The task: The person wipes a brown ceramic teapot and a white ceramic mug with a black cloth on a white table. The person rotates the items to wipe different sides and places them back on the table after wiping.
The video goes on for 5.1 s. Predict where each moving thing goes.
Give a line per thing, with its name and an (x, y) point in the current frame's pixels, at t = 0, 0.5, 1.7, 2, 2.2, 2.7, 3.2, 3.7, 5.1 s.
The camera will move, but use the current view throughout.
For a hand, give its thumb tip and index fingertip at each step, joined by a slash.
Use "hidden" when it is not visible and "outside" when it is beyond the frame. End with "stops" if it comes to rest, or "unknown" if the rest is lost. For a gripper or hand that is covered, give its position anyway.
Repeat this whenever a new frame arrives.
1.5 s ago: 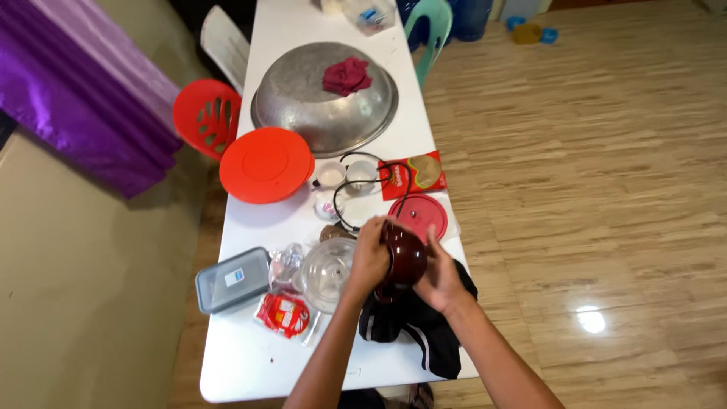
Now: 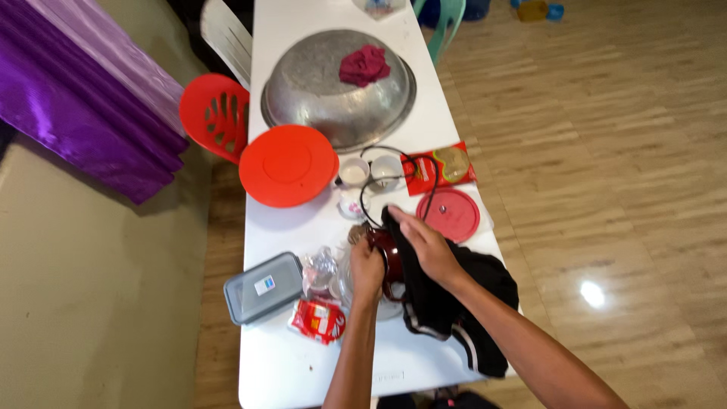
brown and white ceramic teapot: (386, 259) (402, 263) (433, 278) (420, 268) (430, 262) (414, 277) (422, 291) (378, 264) (383, 266)
black cloth with white stripe: (457, 293) (462, 299) (486, 312) (474, 310) (470, 311) (465, 309) (475, 309) (468, 305) (468, 311)
left hand: (379, 244)/(385, 232) (390, 254)/(394, 248) (411, 278)/(416, 249) (406, 261)/(411, 235) (417, 253)/(415, 227) (414, 261)/(390, 229) (421, 276)/(409, 252) (370, 254)/(355, 247) (373, 249)/(375, 246)
right hand: (400, 223)/(389, 205) (411, 230)/(393, 226) (451, 253)/(425, 259) (444, 244)/(444, 268) (456, 232)/(444, 255) (411, 234)/(403, 239) (424, 216)/(437, 232) (423, 276)/(413, 255) (409, 284)/(408, 267)

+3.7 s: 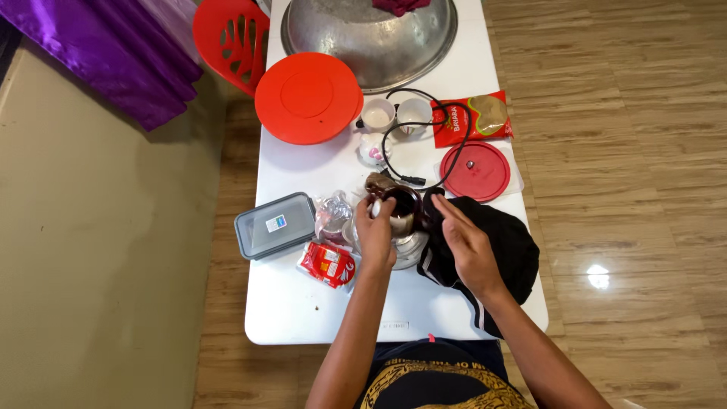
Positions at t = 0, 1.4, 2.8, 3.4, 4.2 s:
left hand: (390, 199)/(374, 192) (395, 193)/(396, 191) (389, 195)/(388, 191) (397, 201)/(384, 192) (380, 198)/(377, 191)
right hand: (445, 223)/(437, 202) (430, 230)/(432, 212) (423, 211)/(424, 201) (414, 224)/(414, 214) (426, 211)/(427, 204)

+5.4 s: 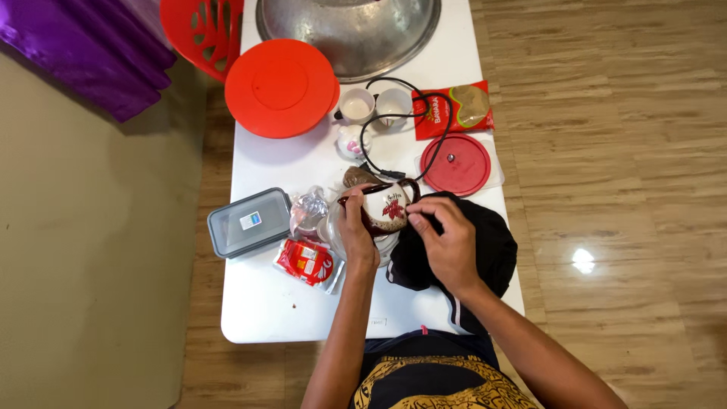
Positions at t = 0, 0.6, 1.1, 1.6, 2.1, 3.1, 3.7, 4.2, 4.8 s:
brown and white ceramic teapot: (383, 208) (382, 213) (381, 210) (385, 214) (385, 221) (395, 224) (368, 244) (336, 269) (330, 265)
left hand: (354, 193)/(367, 185) (360, 195)/(372, 185) (359, 193)/(367, 184) (363, 195)/(372, 186) (365, 203)/(368, 193) (400, 219)/(385, 193) (394, 248)/(371, 215) (349, 254)/(327, 231) (339, 244)/(324, 235)
right hand: (410, 216)/(413, 208) (408, 203)/(415, 195) (402, 212)/(412, 206) (418, 217)/(422, 213) (417, 218)/(418, 215) (425, 206)/(428, 195) (375, 229)/(380, 217) (350, 248)/(353, 234) (358, 255)/(358, 254)

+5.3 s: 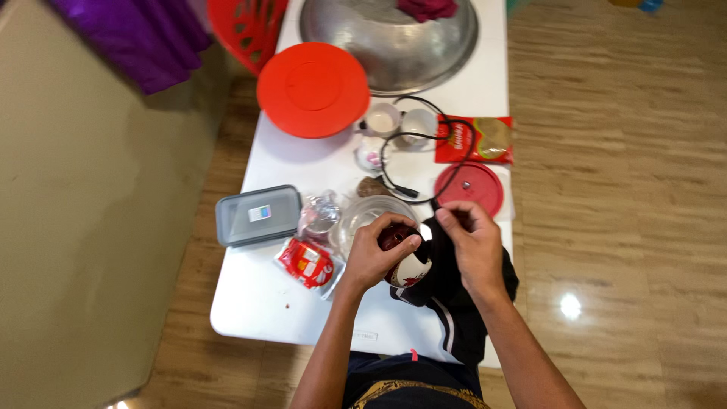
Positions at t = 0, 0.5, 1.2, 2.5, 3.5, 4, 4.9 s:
brown and white ceramic teapot: (404, 254) (415, 255) (396, 271) (405, 237) (434, 235) (441, 242) (443, 242)
black cloth with white stripe: (458, 285) (465, 284) (468, 284) (464, 290) (479, 309) (483, 324) (479, 330)
left hand: (418, 240)/(411, 227) (433, 242)/(427, 227) (423, 249)/(419, 242) (403, 231)/(412, 203) (438, 221)/(431, 201) (447, 228)/(438, 209) (445, 234)/(432, 211)
right hand: (442, 213)/(443, 206) (436, 261)/(426, 246) (413, 312)/(402, 286) (415, 269)/(398, 254) (470, 242)/(466, 219) (471, 260)/(474, 232) (477, 258)/(473, 236)

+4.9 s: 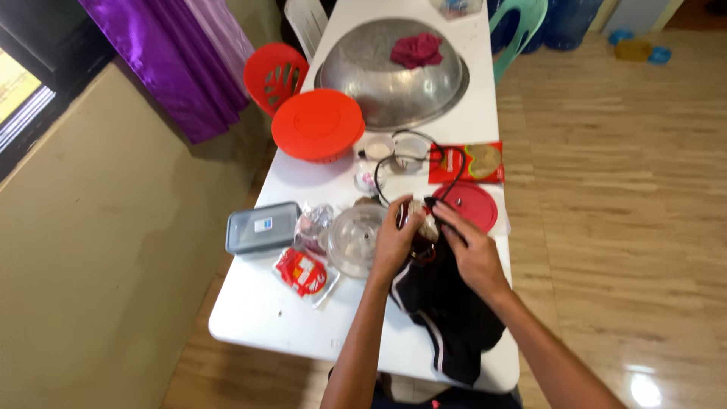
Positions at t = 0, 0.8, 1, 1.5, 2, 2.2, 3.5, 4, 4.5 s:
brown and white ceramic teapot: (420, 227) (419, 218) (414, 213) (412, 212) (457, 220) (472, 224) (463, 196) (450, 197) (421, 173)
black cloth with white stripe: (450, 301) (450, 295) (451, 292) (452, 288) (467, 293) (477, 296) (491, 304) (467, 294) (459, 299)
left hand: (419, 217)/(410, 201) (418, 202)/(417, 189) (415, 196)/(414, 180) (413, 196)/(409, 178) (454, 207)/(445, 191) (469, 206)/(454, 194) (467, 175)/(444, 159) (456, 181)/(451, 165) (419, 164)/(411, 147)
right hand: (444, 230)/(438, 209) (435, 218)/(438, 191) (428, 218)/(436, 190) (431, 225)/(430, 195) (477, 211)/(464, 189) (489, 208)/(474, 192) (503, 232)/(491, 200) (467, 206)/(473, 176) (426, 231)/(420, 204)

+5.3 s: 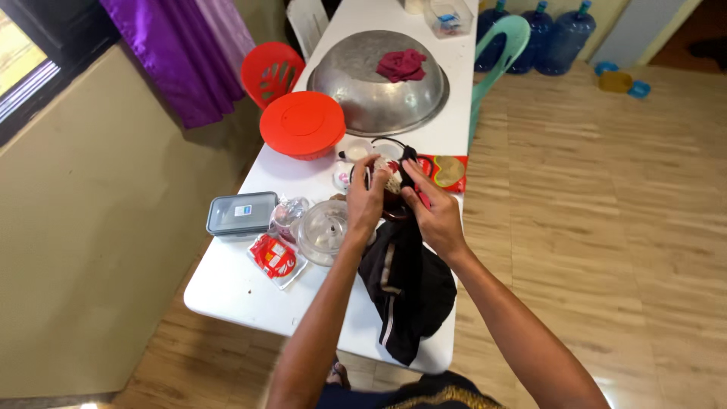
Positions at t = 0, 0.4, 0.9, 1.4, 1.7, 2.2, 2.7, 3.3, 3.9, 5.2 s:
brown and white ceramic teapot: (390, 185) (391, 173) (398, 170) (373, 159) (365, 168) (343, 164) (363, 188) (397, 217) (407, 221) (399, 238)
black cloth with white stripe: (407, 281) (403, 270) (385, 250) (372, 243) (374, 237) (376, 255) (385, 265) (411, 276) (416, 287) (410, 299)
left hand: (383, 171)/(378, 156) (389, 162)/(383, 149) (393, 159)/(395, 141) (366, 144)/(371, 130) (352, 158)/(362, 138) (329, 152)/(337, 133) (338, 159)/(379, 165) (397, 208)/(384, 195) (390, 230)/(392, 206) (379, 246)/(389, 237)
right hand: (403, 190)/(408, 163) (408, 196)/(408, 182) (423, 177)/(426, 166) (377, 182)/(378, 174) (383, 155)/(383, 148) (360, 204)/(361, 199) (409, 172)/(408, 155) (419, 188)/(412, 184) (452, 190)/(419, 182) (415, 228)/(407, 219)

